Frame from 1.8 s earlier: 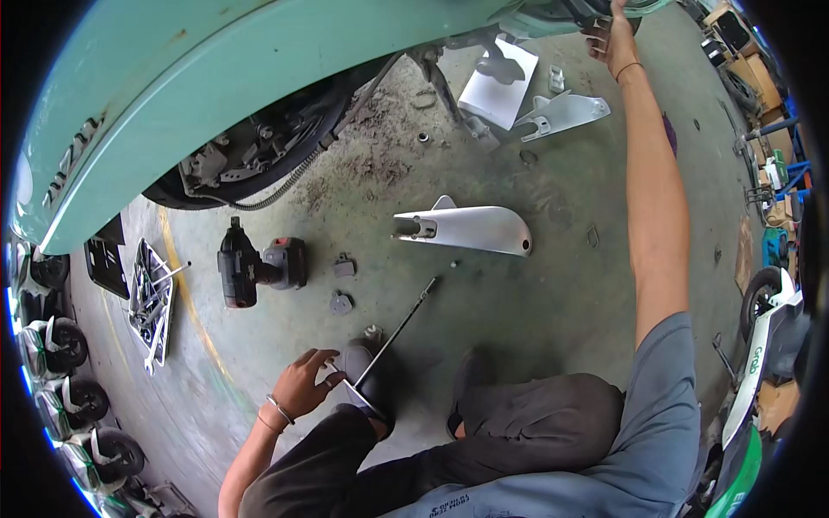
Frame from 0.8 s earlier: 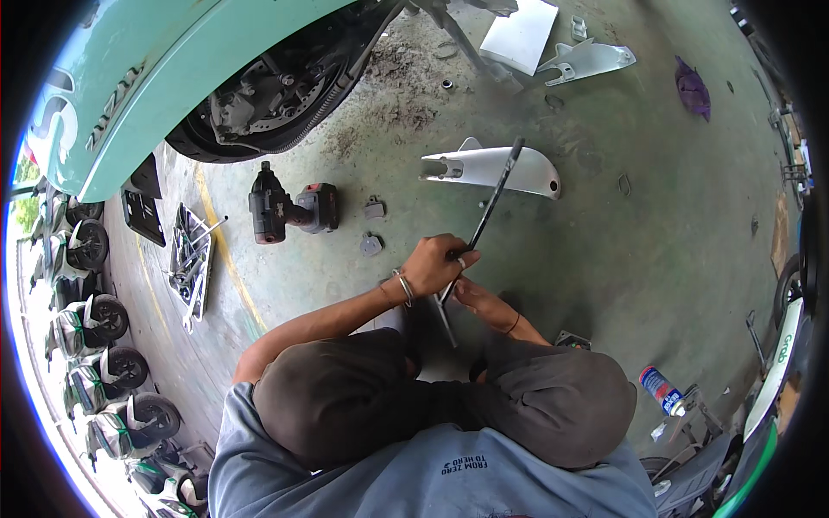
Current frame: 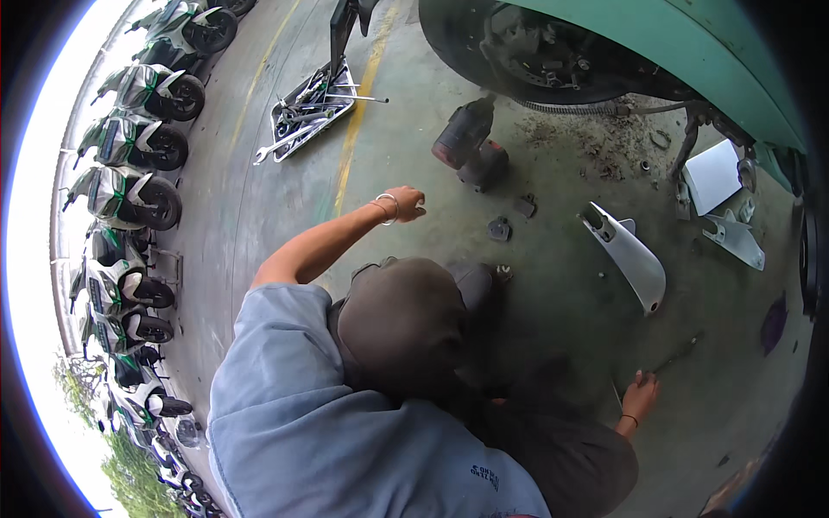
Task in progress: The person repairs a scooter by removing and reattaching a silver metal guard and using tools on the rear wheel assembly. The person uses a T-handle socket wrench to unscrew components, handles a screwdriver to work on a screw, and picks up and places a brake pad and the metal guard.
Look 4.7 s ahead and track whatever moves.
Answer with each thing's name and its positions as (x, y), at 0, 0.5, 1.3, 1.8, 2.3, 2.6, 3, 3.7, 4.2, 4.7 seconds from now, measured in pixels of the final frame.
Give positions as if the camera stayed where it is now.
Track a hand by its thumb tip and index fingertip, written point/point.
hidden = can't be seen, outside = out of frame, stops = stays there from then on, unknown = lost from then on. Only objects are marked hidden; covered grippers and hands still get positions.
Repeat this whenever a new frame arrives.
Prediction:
white tray of hand tools: (312, 107) (319, 103) (327, 110) (360, 151) (394, 189) (391, 205) stops
black zip ties: hidden hidden hidden hidden hidden (390, 180) (390, 183) (423, 156) (677, 177) (632, 145)
left hand: (424, 214)/(421, 203) (351, 118)/(333, 113) (346, 140)/(340, 139) (378, 205)/(370, 203) (443, 221)/(435, 219) (396, 210)/(396, 199) (391, 213)/(395, 211) (432, 188)/(423, 181) (568, 125)/(567, 107) (521, 110)/(520, 91)
right hand: (642, 373)/(647, 376) (564, 347)/(566, 340) (554, 336)/(552, 327) (550, 333)/(549, 325) (543, 325)/(544, 316) (548, 322)/(550, 313) (549, 322)/(551, 314) (581, 260)/(584, 236) (678, 151)/(667, 152) (634, 100)/(625, 109)

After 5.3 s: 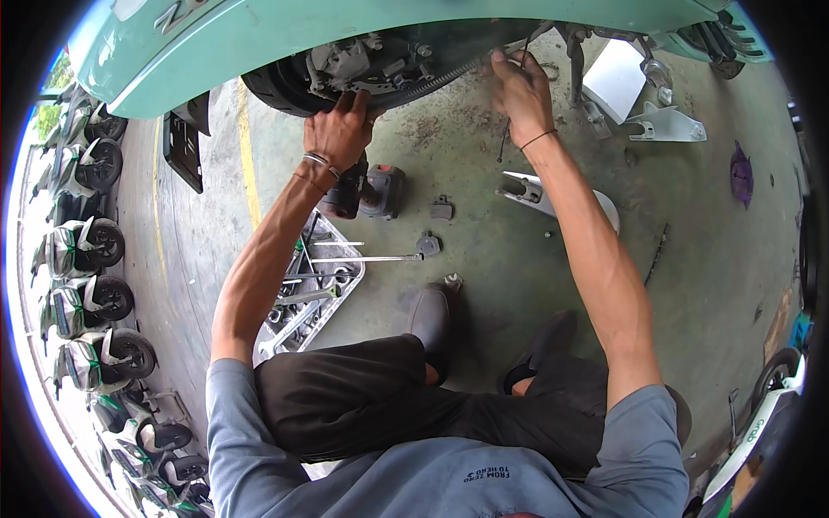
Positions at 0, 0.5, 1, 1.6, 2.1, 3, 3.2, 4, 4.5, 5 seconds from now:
black zip ties: (513, 93) (502, 84) (496, 77) (493, 79) (490, 74) (487, 69) (485, 67) (485, 74) (492, 75) (508, 66)
left hand: (370, 115)/(365, 97) (371, 109)/(366, 104) (391, 117)/(385, 106) (380, 111)/(376, 114) (379, 107)/(380, 109) (391, 113)/(381, 116) (404, 108)/(387, 113) (405, 109)/(391, 109) (405, 100)/(392, 100) (403, 98)/(391, 99)
right hand: (494, 51)/(496, 54) (472, 43)/(478, 41) (448, 53)/(466, 39) (447, 66)/(463, 51) (445, 64)/(462, 54) (435, 63)/(467, 43) (435, 62)/(468, 42) (433, 65)/(462, 46) (447, 54)/(471, 38) (468, 34)/(476, 40)

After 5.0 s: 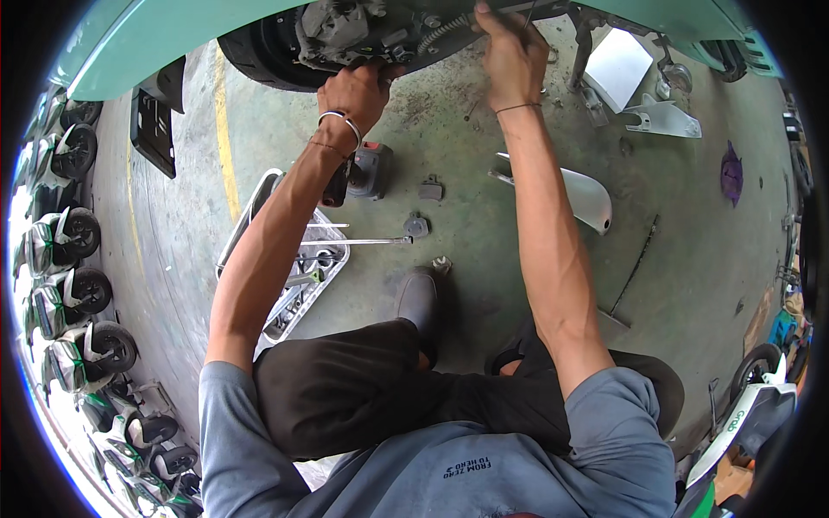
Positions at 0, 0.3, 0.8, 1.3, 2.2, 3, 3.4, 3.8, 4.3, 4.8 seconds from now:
black zip ties: (518, 45) (501, 47) (486, 69) (471, 92) (488, 94) (492, 91) (497, 94) (503, 91) (529, 75) (553, 60)
left hand: (397, 72)/(383, 72) (391, 72)/(379, 67) (387, 73)/(378, 62) (431, 30)/(445, 9) (454, 26)/(453, 6) (467, 32)/(475, 6) (462, 30)/(455, 18) (487, 30)/(471, 8) (479, 17)/outside (496, 20)/outside
right hand: (478, 8)/(484, 16) (484, 17)/(494, 29) (478, 13)/(495, 25) (468, 14)/(475, 24) (499, 13)/(496, 23) (511, 7)/(505, 19) (512, 10)/(505, 23) (511, 12)/(504, 22) (507, 10)/(498, 20) (568, 82)/(551, 74)

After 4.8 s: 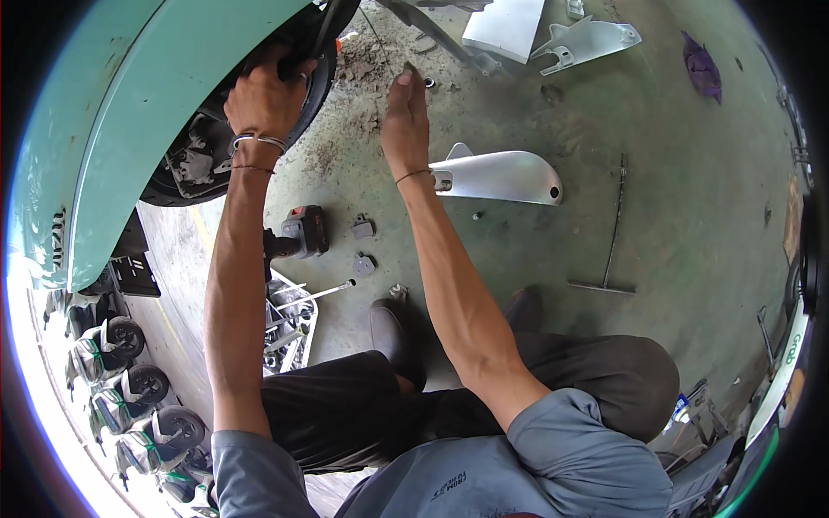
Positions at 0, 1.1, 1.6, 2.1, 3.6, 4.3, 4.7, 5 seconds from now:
black zip ties: (389, 62) (389, 92) (362, 69) (347, 70) (350, 72) (346, 71) stops
left hand: (311, 66)/(284, 51) (315, 67)/(284, 52) (312, 69)/(279, 55) (310, 69)/(279, 57) (312, 69)/(309, 53) (322, 68)/(310, 46) (320, 67)/(309, 49) (315, 74)/(305, 70)
right hand: (405, 78)/(405, 73) (392, 91)/(387, 95) (360, 64)/(355, 72) (344, 61)/(339, 68) (371, 92)/(367, 86) unknown

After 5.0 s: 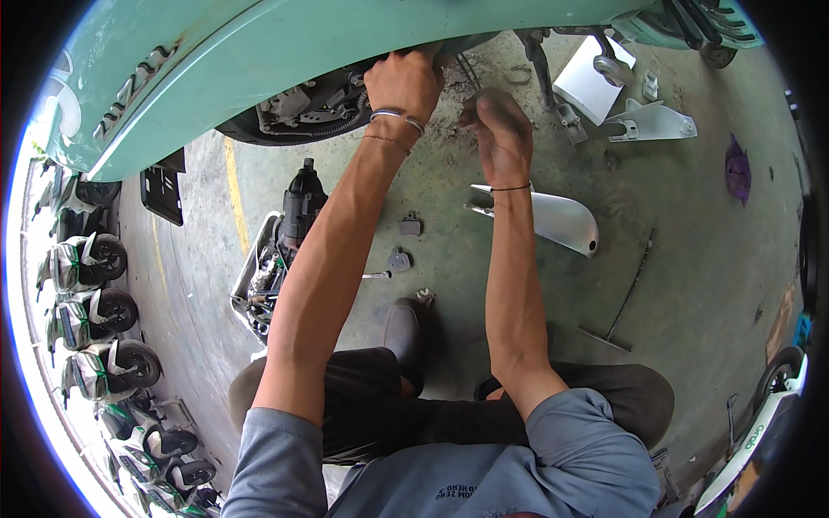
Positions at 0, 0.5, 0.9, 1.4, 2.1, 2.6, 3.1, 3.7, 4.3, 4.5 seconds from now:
left hand: (437, 66)/(426, 58) (440, 67)/(430, 56) (437, 63)/(438, 46) (447, 63)/(439, 41) (447, 63)/(441, 39) (448, 64)/(441, 39) (449, 63)/(443, 37) (445, 62)/(438, 37) (435, 64)/(433, 52) (433, 65)/(429, 53)
right hand: (486, 101)/(479, 91) (485, 98)/(478, 88) (497, 100)/(486, 93) (491, 102)/(480, 98) (490, 102)/(481, 97) (494, 100)/(483, 95) (492, 99)/(483, 95) (485, 89)/(479, 82) (469, 94)/(473, 81) (465, 92)/(475, 81)

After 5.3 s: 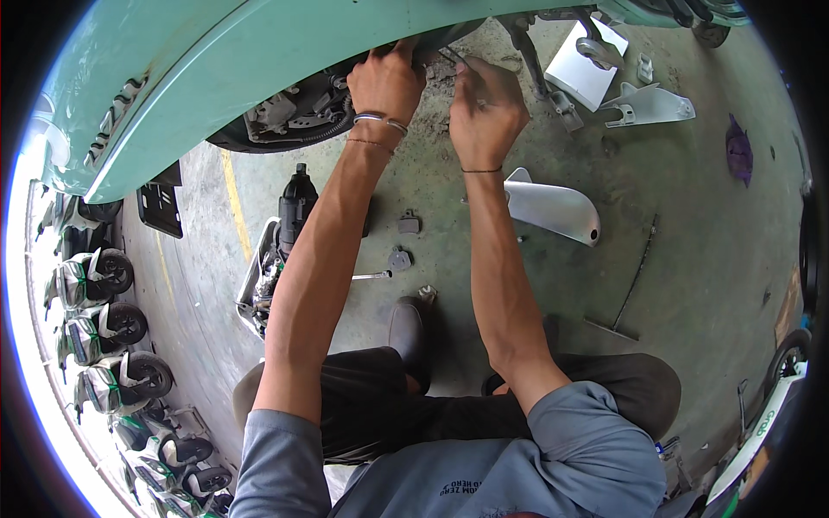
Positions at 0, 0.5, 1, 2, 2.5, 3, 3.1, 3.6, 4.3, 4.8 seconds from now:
black zip ties: (452, 57) (444, 56) (443, 52) (471, 73) (462, 70) (436, 58) (428, 67) (459, 80) (463, 70) (445, 66)
right hand: (465, 72)/(470, 61) (438, 62)/(448, 45) (441, 57)/(446, 41) (493, 102)/(489, 112) (477, 96)/(474, 101) (435, 53)/(434, 57) (434, 56)/(432, 58) (472, 108)/(471, 112) (491, 65)/(491, 66) (446, 67)/(449, 63)

